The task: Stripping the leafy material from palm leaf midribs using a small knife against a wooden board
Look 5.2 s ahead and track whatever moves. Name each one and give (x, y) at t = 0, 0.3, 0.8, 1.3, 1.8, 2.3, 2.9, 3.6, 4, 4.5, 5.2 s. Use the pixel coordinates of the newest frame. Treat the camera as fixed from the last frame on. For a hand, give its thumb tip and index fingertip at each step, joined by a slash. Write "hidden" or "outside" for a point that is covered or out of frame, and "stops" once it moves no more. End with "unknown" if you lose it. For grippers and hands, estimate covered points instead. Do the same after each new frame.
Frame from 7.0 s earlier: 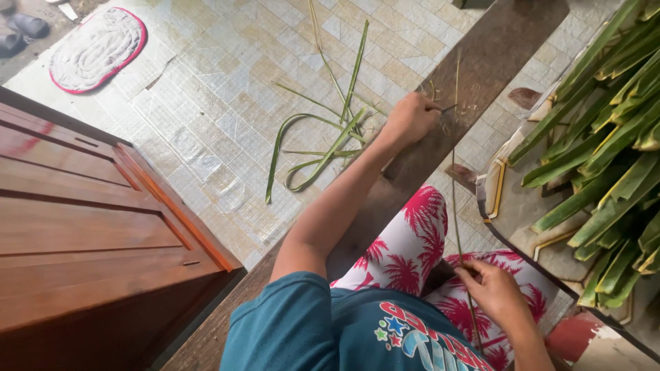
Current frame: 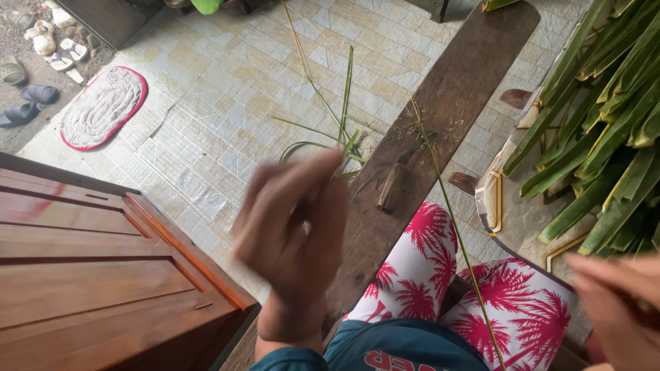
long thin green palm midrib: (460, 239) (460, 239) (460, 239) (460, 239) (461, 236) (475, 221) stops
left hand: (341, 176)/(332, 160) (401, 136)/(390, 143) (393, 136)/(387, 138) (392, 140)/(384, 138) (386, 147)/(375, 143) (384, 151)/(371, 140) stops
right hand: (591, 293)/(563, 263) (466, 212)/(479, 198) (464, 213)/(474, 200) (453, 212)/(463, 202) (447, 217)/(453, 208) (466, 202)/(459, 201) (467, 202)/(457, 196) stops

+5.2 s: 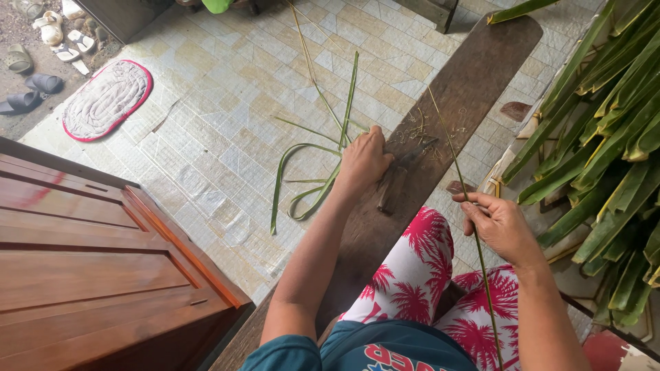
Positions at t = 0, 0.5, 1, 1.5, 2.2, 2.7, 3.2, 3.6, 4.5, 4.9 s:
small knife with a wooden handle: (398, 172) (398, 172) (398, 172) (398, 172) (401, 169) (398, 158) (401, 148) (401, 155) (400, 163) (398, 163)
long thin green palm midrib: (474, 225) (475, 225) (475, 216) (476, 199) (477, 197) (479, 193) (465, 220) stops
left hand: (387, 155)/(377, 145) (385, 155)/(376, 145) (389, 156)/(379, 143) (383, 146)/(376, 148) (411, 164)/(398, 152) (411, 149)/(404, 141) (410, 118)/(414, 109) (413, 127)/(417, 117) (417, 135)/(422, 127) (415, 135)/(420, 127)
right hand: (465, 208)/(453, 202) (468, 206)/(453, 201) (471, 205)/(454, 194) (476, 208)/(458, 194) (475, 199)/(461, 190) (477, 194)/(462, 186) (451, 194)/(436, 190) (431, 156)/(423, 158) (433, 149)/(426, 148) (434, 149)/(428, 149)

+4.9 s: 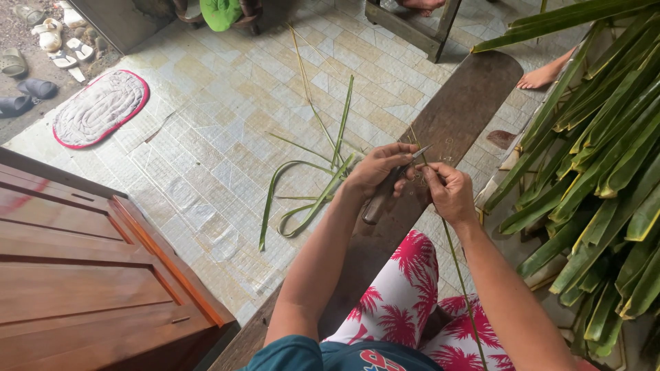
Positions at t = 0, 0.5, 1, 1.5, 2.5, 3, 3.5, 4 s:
small knife with a wooden handle: (391, 181) (391, 182) (391, 181) (393, 186) (388, 179) (388, 178) (389, 178) (387, 168)
long thin green palm midrib: (451, 244) (453, 243) (456, 244) (451, 246) (457, 258) (457, 252) stops
left hand: (408, 156)/(413, 149) (409, 157)/(414, 150) (409, 156)/(414, 148) (411, 163)/(418, 156) (405, 152)/(412, 144) (406, 152)/(414, 144) (406, 153)/(412, 144) (402, 138)/(411, 126)
right hand: (425, 171)/(419, 170) (427, 171)/(421, 168) (428, 171)/(423, 168) (427, 165)/(421, 172) (420, 156)/(415, 165) (422, 154)/(418, 159) (422, 154)/(418, 156) (431, 144)/(427, 140)

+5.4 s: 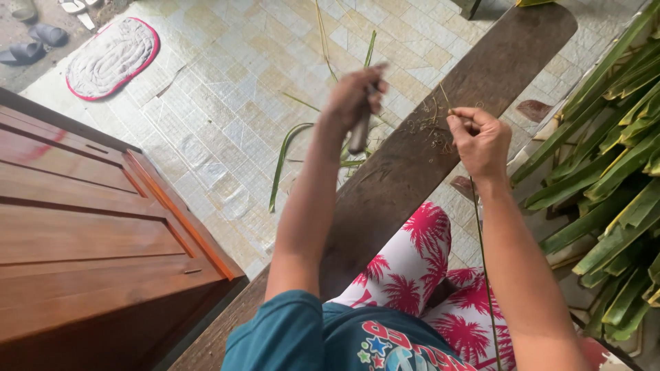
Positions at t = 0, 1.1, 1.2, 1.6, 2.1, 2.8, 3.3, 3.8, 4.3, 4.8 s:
small knife with a wooden handle: (366, 108) (375, 117) (365, 112) (325, 100) (388, 114) (394, 120) (411, 136) (413, 137) (405, 130) (394, 116)
left hand: (377, 69)/(389, 65) (391, 85)/(397, 77) (378, 79)/(383, 71) (322, 68)/(324, 57) (404, 80)/(410, 69) (413, 87)/(422, 78) (434, 109)/(443, 100) (435, 109)/(445, 100) (426, 101)/(435, 91) (410, 85)/(419, 72)
right hand: (452, 118)/(452, 111) (437, 130)/(437, 128) (437, 132)/(437, 128) (446, 130)/(445, 128) (461, 122)/(461, 118) (461, 121)/(462, 118) (463, 118)/(464, 117) (463, 118)/(464, 116) (459, 120)/(459, 118) (450, 126)/(451, 123)

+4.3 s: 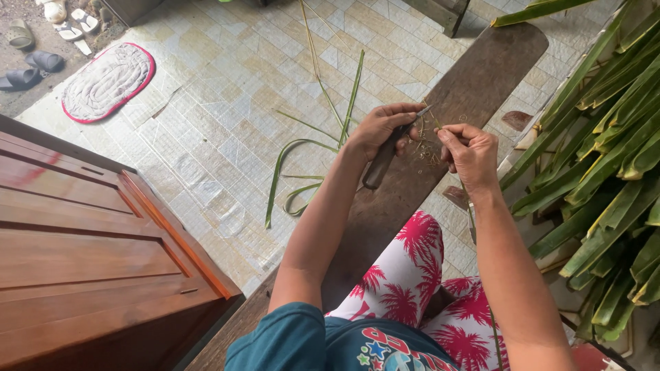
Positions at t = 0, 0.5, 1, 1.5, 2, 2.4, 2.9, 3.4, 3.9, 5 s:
small knife with a wooden handle: (392, 143) (381, 131) (366, 122) (400, 145) (398, 147) (397, 145) (388, 144) (393, 145) stops
left hand: (411, 115)/(418, 106) (395, 101)/(403, 89) (367, 82)/(378, 70) (422, 118)/(432, 105) (421, 121)/(430, 111) (417, 116)/(425, 109) (411, 113)/(419, 105) (417, 115)/(424, 106) (413, 121)/(419, 115) (416, 123)/(423, 117)

